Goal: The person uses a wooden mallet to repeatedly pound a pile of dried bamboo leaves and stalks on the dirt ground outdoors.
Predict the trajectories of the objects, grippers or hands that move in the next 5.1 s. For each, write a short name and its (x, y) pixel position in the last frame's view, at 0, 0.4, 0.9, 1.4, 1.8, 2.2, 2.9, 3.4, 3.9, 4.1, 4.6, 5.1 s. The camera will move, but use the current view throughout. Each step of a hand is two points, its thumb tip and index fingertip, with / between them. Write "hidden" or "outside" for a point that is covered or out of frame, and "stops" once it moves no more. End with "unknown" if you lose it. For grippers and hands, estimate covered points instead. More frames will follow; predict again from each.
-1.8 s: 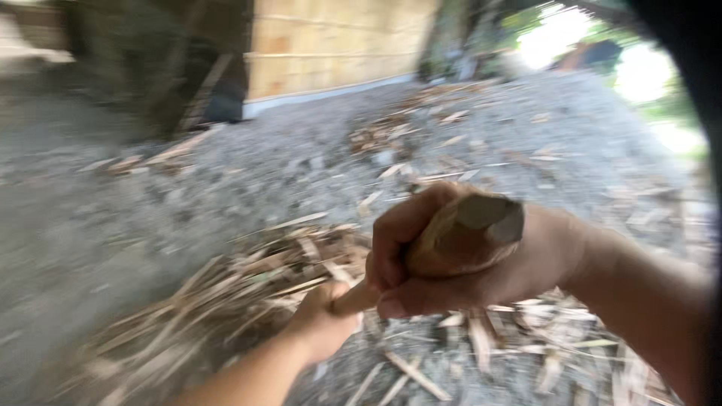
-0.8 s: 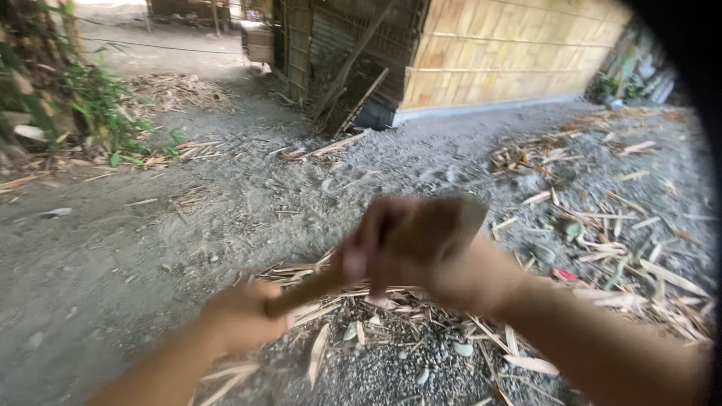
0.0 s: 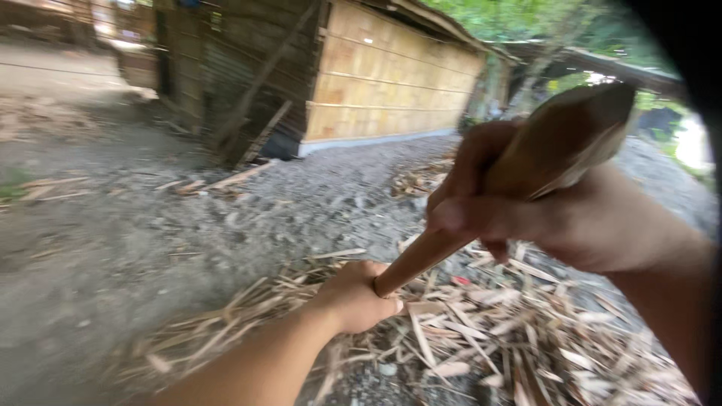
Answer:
long wooden-handled tool: (519, 169) (334, 198) (354, 255) (415, 157) (295, 230) (447, 226) (467, 109) (379, 215) (392, 142) (386, 126) (280, 212) (397, 176)
left hand: (398, 308)/(388, 300) (208, 326)/(207, 318) (291, 338)/(285, 344) (322, 311)/(316, 305) (187, 345)/(185, 342) (377, 286)/(373, 286) (358, 256)/(350, 253) (294, 313)/(291, 310) (363, 261)/(362, 258) (342, 258)/(335, 256) (199, 310)/(196, 314) (388, 263)/(387, 258)
right hand: (448, 222)/(457, 221) (259, 253)/(262, 248) (265, 334)/(277, 321) (325, 229)/(333, 224) (227, 279)/(238, 274) (407, 252)/(408, 250) (442, 125)/(449, 111) (325, 235)/(319, 234) (318, 179)/(326, 178) (313, 157)/(325, 160) (219, 221)/(221, 225) (338, 203)/(349, 200)

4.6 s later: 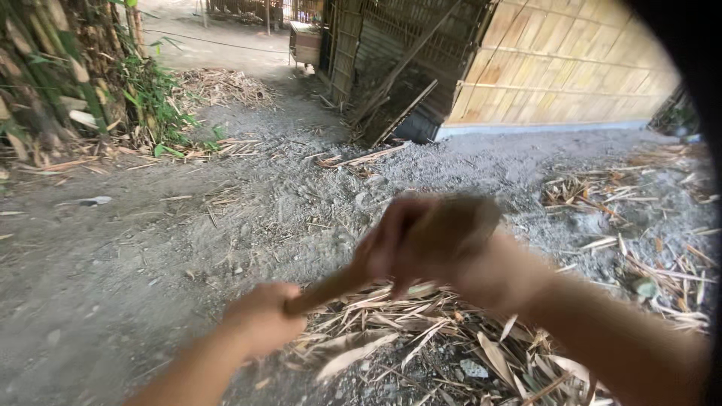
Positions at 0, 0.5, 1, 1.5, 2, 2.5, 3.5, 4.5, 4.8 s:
long wooden-handled tool: (423, 242) (597, 226) (614, 227) (470, 296) outside (715, 171) (623, 167) (499, 275) (601, 257)
left hand: (304, 324)/(300, 325) (531, 324)/(527, 314) (490, 296)/(475, 288) (366, 326)/(362, 322) (595, 320)/(583, 313) (558, 289)/(535, 284) (615, 300)/(595, 297) (423, 301)/(410, 306) (541, 296)/(540, 272)
right hand: (386, 265)/(386, 268) (558, 274)/(574, 271) (675, 185)/(712, 171) (460, 327)/(465, 313) outside outside (624, 229)/(658, 218) (479, 294)/(485, 284) (564, 283)/(572, 274)

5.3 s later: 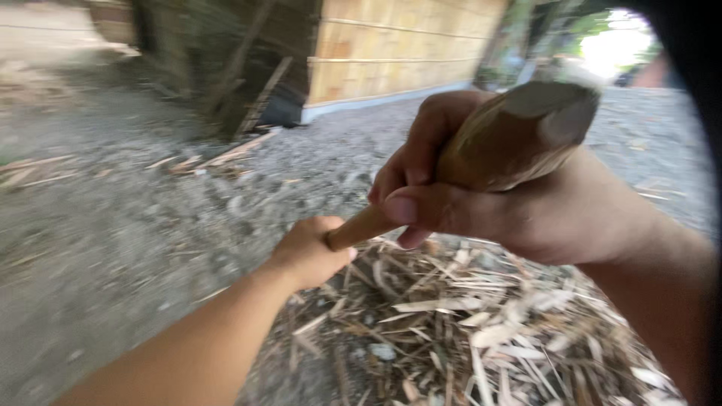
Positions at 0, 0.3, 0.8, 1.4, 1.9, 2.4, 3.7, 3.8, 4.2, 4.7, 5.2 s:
long wooden-handled tool: (474, 158) (336, 226) (503, 193) (583, 175) (670, 250) outside (635, 324) (689, 329) (647, 380) outside outside
left hand: (352, 253)/(346, 250) (245, 278)/(238, 274) (463, 259)/(466, 249) (396, 257)/(387, 257) (481, 320)/(463, 326) (607, 344)/(593, 321) outside/(442, 398) outside outside outside outside
right hand: (406, 215)/(416, 190) (266, 272)/(281, 260) (479, 246)/(487, 240) (588, 222)/(584, 209) outside outside unknown

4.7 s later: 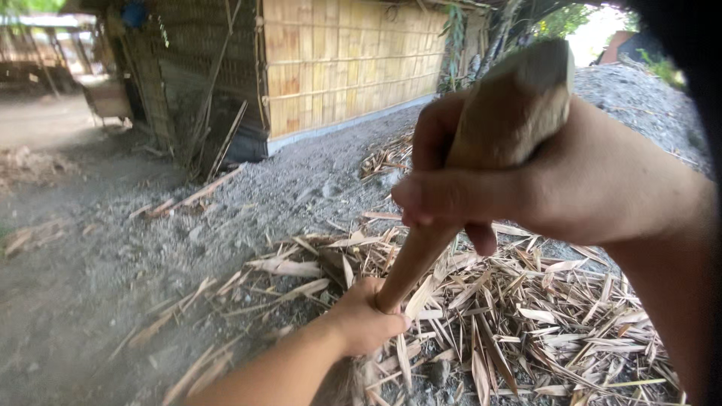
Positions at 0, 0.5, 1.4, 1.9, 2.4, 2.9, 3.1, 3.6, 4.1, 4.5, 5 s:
long wooden-handled tool: (485, 141) (383, 139) (151, 362) (312, 243) (506, 222) (516, 185) (536, 180) (419, 261) (508, 172) (380, 233) (379, 243)
left hand: (395, 332)/(383, 327) (310, 350)/(297, 341) (328, 359)/(322, 357) outside/(191, 400) (385, 345)/(382, 339) (530, 304)/(512, 295) (488, 307)/(476, 288) (294, 352)/(284, 358) (442, 303)/(429, 305) (449, 298)/(439, 298) (285, 329)/(268, 342)
right hand: (416, 205)/(430, 215) (319, 175)/(331, 158) outside outside (482, 312)/(533, 329) (565, 274)/(588, 256) (611, 283)/(664, 253) (396, 334)/(407, 313) (450, 234)/(464, 235) (350, 326)/(360, 294) (314, 344)/(322, 315)

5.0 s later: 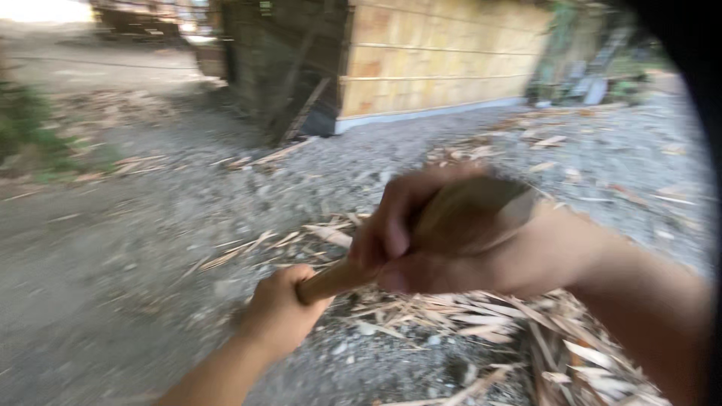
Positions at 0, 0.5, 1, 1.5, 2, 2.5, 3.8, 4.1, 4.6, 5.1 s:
long wooden-handled tool: (442, 226) (562, 260) (541, 233) (651, 229) outside (637, 159) (628, 177) outside outside outside
left hand: (330, 292)/(313, 300) (448, 302)/(444, 299) (555, 285)/(543, 287) (446, 275)/(427, 277) (609, 344)/(594, 344) (609, 303)/(585, 290) (582, 271)/(576, 266) (540, 275)/(530, 281) outside outside
right hand: (393, 288)/(403, 265) (528, 300)/(535, 292) (563, 292)/(571, 264) (665, 276)/(676, 254) outside outside (632, 179)/(667, 171) outside outside outside

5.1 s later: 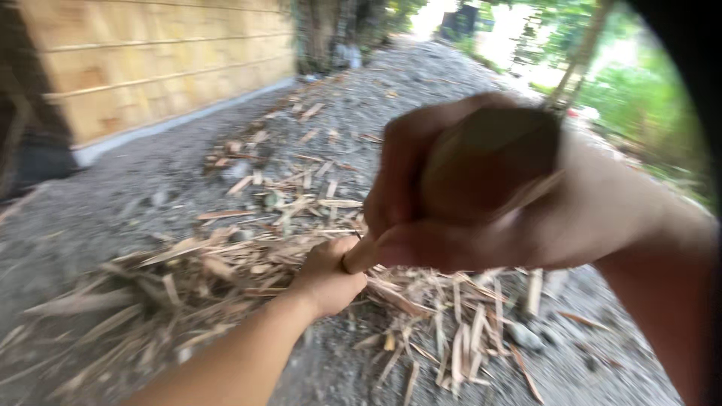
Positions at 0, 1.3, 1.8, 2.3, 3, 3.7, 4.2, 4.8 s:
long wooden-handled tool: (474, 175) (90, 152) (166, 206) (324, 130) (68, 85) (58, 136) outside outside
left hand: (363, 273)/(363, 262) (177, 267)/(182, 265) (63, 320)/(69, 317) (307, 218)/(313, 217) (1, 258)/(15, 250) (82, 254)/(94, 249) (37, 232)/(49, 220) outside
right hand: (401, 264)/(408, 237) outside outside (234, 139)/(242, 129) outside outside outside outside

